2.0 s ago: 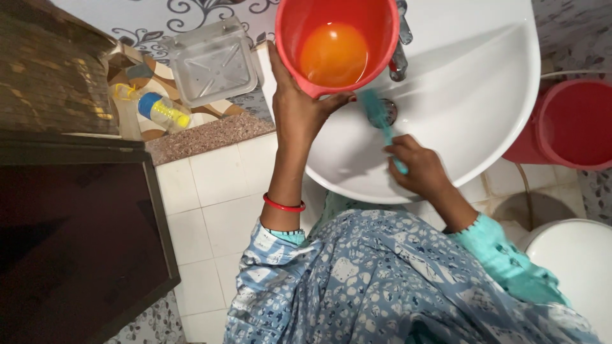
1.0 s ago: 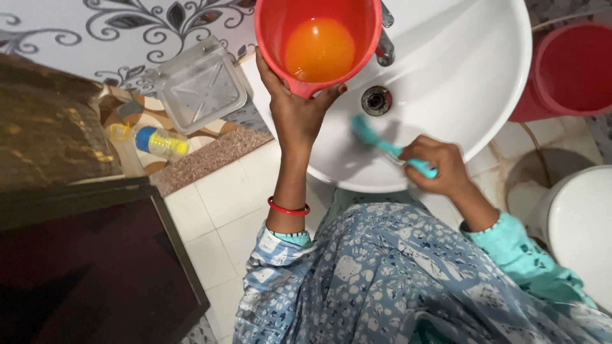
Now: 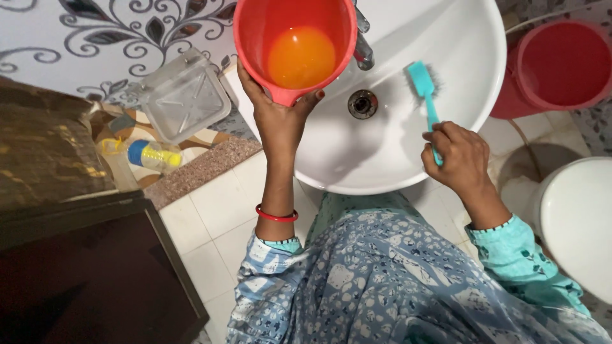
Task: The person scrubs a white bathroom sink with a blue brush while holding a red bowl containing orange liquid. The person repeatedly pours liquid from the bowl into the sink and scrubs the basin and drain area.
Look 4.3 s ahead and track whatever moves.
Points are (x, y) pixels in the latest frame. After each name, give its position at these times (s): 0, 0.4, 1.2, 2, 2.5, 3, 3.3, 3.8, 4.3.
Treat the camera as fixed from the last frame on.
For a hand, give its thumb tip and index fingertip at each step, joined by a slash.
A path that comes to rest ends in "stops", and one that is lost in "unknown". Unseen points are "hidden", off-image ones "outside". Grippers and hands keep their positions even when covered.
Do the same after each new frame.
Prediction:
red plastic bowl with spout: (295, 40) (280, 45) (281, 48) (280, 40) (278, 39) (279, 49) stops
turquoise scrub brush: (429, 107) (350, 144) (347, 131) (393, 116) (417, 112) (402, 114) (357, 158) (338, 151) (350, 146)
left hand: (322, 91)/(239, 58) (311, 90)/(230, 68) (313, 87)/(232, 71) (317, 89)/(235, 73) (317, 85)/(233, 71) (312, 86)/(236, 68) (317, 85)/(241, 64) (315, 85)/(238, 65) (316, 86)/(236, 66)
right hand: (425, 148)/(423, 141) (368, 169)/(364, 162) (361, 164)/(358, 159) (406, 147)/(402, 143) (410, 153)/(414, 153) (414, 141)/(408, 137) (385, 167)/(379, 162) (353, 169)/(349, 160) (367, 174)/(367, 163)

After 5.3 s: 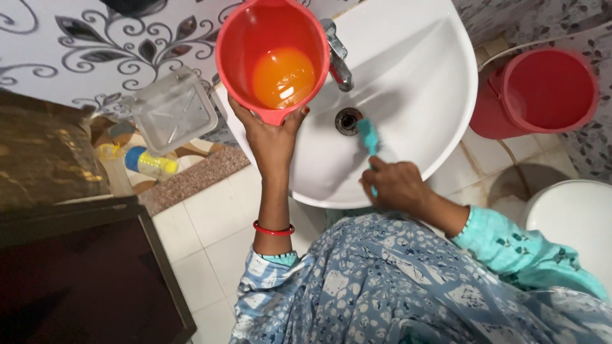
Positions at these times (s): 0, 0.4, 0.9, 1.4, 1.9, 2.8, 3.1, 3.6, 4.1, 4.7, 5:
red plastic bowl with spout: (273, 59) (273, 61) (275, 66) (282, 69) (274, 70) (274, 79) (275, 86) (279, 96) stops
turquoise scrub brush: (371, 153) (387, 141) (408, 113) (421, 110) (386, 123) (381, 128) (355, 170) (340, 151) (349, 156) (358, 168) (368, 169)
left hand: (303, 103)/(232, 84) (302, 108)/(232, 84) (303, 111)/(233, 86) (317, 111)/(236, 93) (310, 106)/(230, 93) (310, 108)/(230, 100) (307, 109)/(228, 102) (311, 115)/(233, 106) (311, 118)/(236, 107) stops
right hand: (368, 173)/(376, 176) (375, 162)/(381, 167) (391, 151)/(396, 156) (415, 140)/(418, 138) (395, 155)/(396, 150) (406, 151)/(400, 147) (385, 191)/(381, 185) (363, 177)/(361, 170) (375, 172)/(373, 164) (387, 173)/(381, 165) (390, 165)/(386, 160)

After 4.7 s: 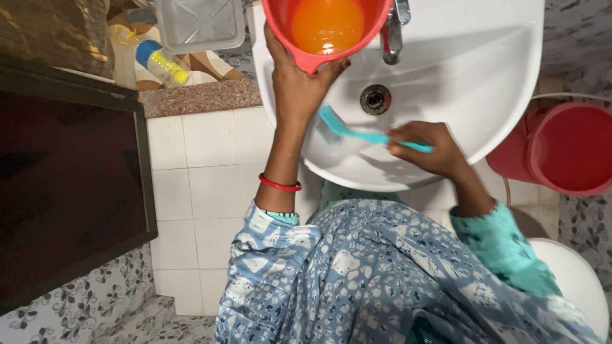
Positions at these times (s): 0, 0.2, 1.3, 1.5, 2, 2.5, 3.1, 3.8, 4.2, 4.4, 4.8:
red plastic bowl with spout: (327, 14) (329, 18) (327, 10) (330, 0) outside outside outside outside outside (328, 3) (325, 4)
turquoise scrub brush: (372, 137) (382, 141) (404, 129) (438, 151) (433, 138) (470, 106) (435, 109) (371, 136) (359, 139) (379, 132) (379, 136)
right hand: (399, 152)/(397, 143) (406, 145)/(404, 138) (418, 162)/(420, 157) (435, 173)/(439, 171) (417, 162)/(424, 166) (436, 149)/(442, 154) (411, 150)/(415, 147) (387, 164)/(386, 159) (376, 170)/(376, 166) (381, 175)/(389, 167) (382, 172)/(386, 166)

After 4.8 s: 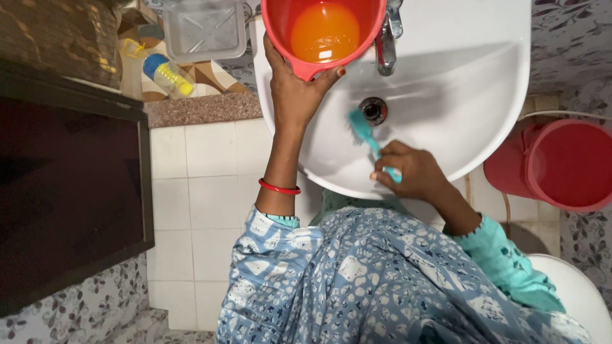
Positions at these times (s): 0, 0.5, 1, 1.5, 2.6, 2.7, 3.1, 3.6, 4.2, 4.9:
red plastic bowl with spout: (323, 20) (340, 14) (341, 11) (351, 13) stops
turquoise scrub brush: (373, 144) (351, 145) (358, 130) (377, 136) (406, 153) (413, 127) (422, 128) (436, 133) (451, 141) (394, 167)
left hand: (345, 70)/(271, 27) (347, 76)/(287, 16) (343, 77)/(287, 9) (353, 77)/(298, 8) (364, 73)/(298, 17) (365, 73)/(297, 20) (367, 69)/(294, 22) (367, 67)/(292, 23) (369, 65)/(296, 18) (368, 66)/(297, 21)
right hand: (375, 179)/(379, 173) (357, 175)/(361, 168) (353, 162)/(355, 157) (374, 163)/(379, 160) (401, 172)/(408, 174) (403, 161)/(409, 162) (414, 158)/(421, 160) (419, 168)/(424, 169) (442, 168)/(448, 169) (401, 182)/(404, 178)

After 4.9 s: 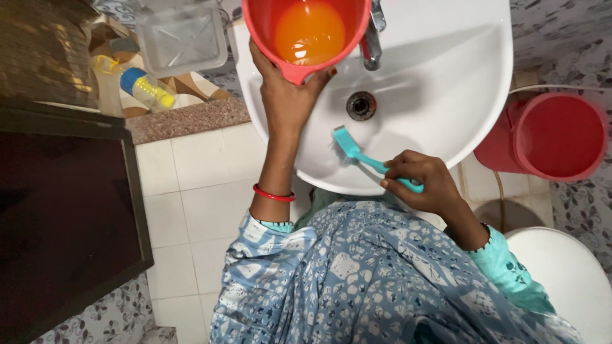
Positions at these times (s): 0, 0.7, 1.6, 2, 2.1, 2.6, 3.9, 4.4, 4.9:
red plastic bowl with spout: (307, 21) (315, 19) (313, 17) (314, 19) (314, 19) (320, 17) (322, 19) (314, 19) (308, 21)
turquoise scrub brush: (375, 163) (384, 120) (361, 146) (368, 145) (344, 156) (343, 146) (374, 152) (344, 156) (340, 151)
left hand: (333, 67)/(256, 30) (339, 71)/(265, 25) (336, 70)/(266, 22) (339, 71)/(265, 24) (337, 71)/(268, 25) (340, 74)/(269, 25) (343, 72)/(269, 24) (338, 71)/(274, 23) (331, 74)/(267, 23)
right hand: (383, 178)/(386, 173) (396, 154)/(393, 146) (370, 179)/(370, 171) (371, 172)/(372, 165) (356, 180)/(356, 173) (354, 175)/(355, 168) (375, 166)/(379, 164) (351, 178)/(351, 170) (348, 168)/(349, 162)

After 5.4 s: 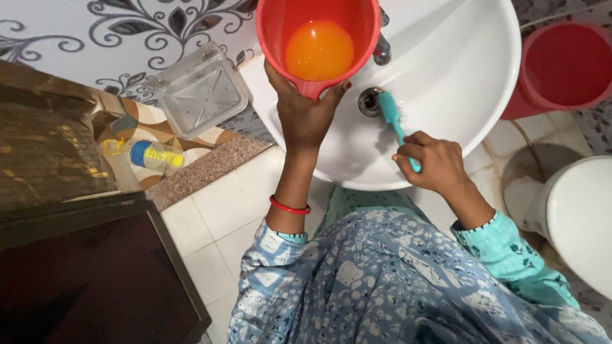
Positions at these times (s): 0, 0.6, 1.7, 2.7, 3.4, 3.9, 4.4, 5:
red plastic bowl with spout: (318, 35) (326, 30) (317, 45) (323, 59) (329, 53) (331, 50) (329, 54) (343, 35)
turquoise scrub brush: (399, 131) (396, 144) (421, 102) (434, 134) (405, 124) (417, 140) (402, 146) (397, 137)
left hand: (348, 82)/(277, 48) (355, 76)/(286, 44) (355, 77)/(273, 73) (353, 70)/(271, 76) (356, 69)/(277, 74) (363, 70)/(278, 74) (362, 73)/(285, 75) (374, 76)/(301, 61)
right hand: (395, 160)/(398, 158) (396, 168)/(400, 165) (431, 138)/(434, 134) (452, 149)/(453, 146) (422, 156)/(424, 145) (432, 163)/(431, 152) (424, 167)/(421, 158) (414, 164)/(413, 154)

